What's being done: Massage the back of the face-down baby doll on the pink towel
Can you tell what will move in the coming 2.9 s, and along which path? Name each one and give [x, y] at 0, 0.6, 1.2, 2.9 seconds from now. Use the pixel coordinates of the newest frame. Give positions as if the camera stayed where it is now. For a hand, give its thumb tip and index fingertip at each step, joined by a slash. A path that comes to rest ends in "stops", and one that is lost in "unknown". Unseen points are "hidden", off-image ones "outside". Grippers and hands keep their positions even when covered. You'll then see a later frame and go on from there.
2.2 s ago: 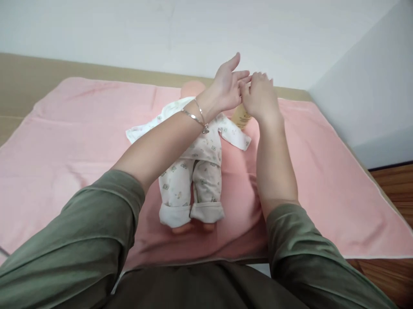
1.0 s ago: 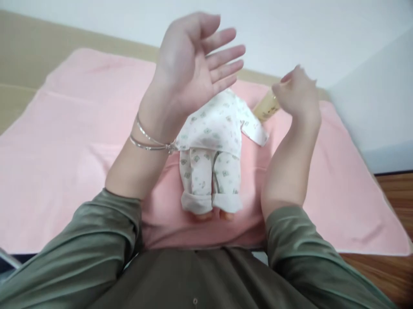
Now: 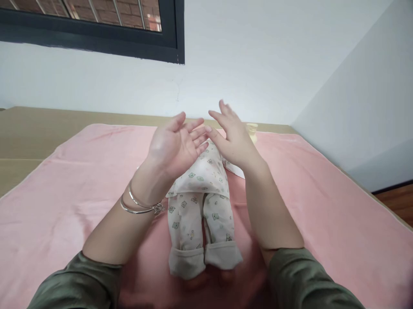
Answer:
left hand: [184, 112]/[199, 112] [161, 98]/[175, 93] [214, 121]/[223, 126] unknown
right hand: [215, 120]/[214, 107] [245, 129]/[243, 123] [243, 128]/[244, 123] [247, 128]/[245, 123]

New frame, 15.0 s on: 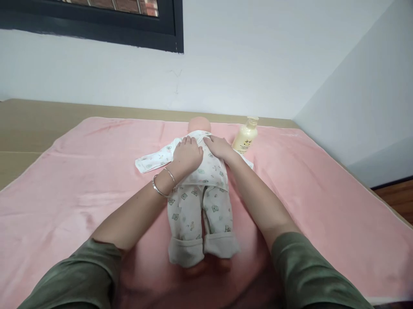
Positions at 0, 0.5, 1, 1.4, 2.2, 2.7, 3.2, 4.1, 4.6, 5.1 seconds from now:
right hand: [204, 136]/[205, 140] [201, 139]/[203, 139] [200, 143]/[201, 145] [200, 139]/[203, 137] [200, 139]/[205, 138] [201, 138]/[204, 138] [200, 141]/[203, 144] [202, 141]/[203, 136] [200, 139]/[205, 138] [202, 136]/[205, 138]

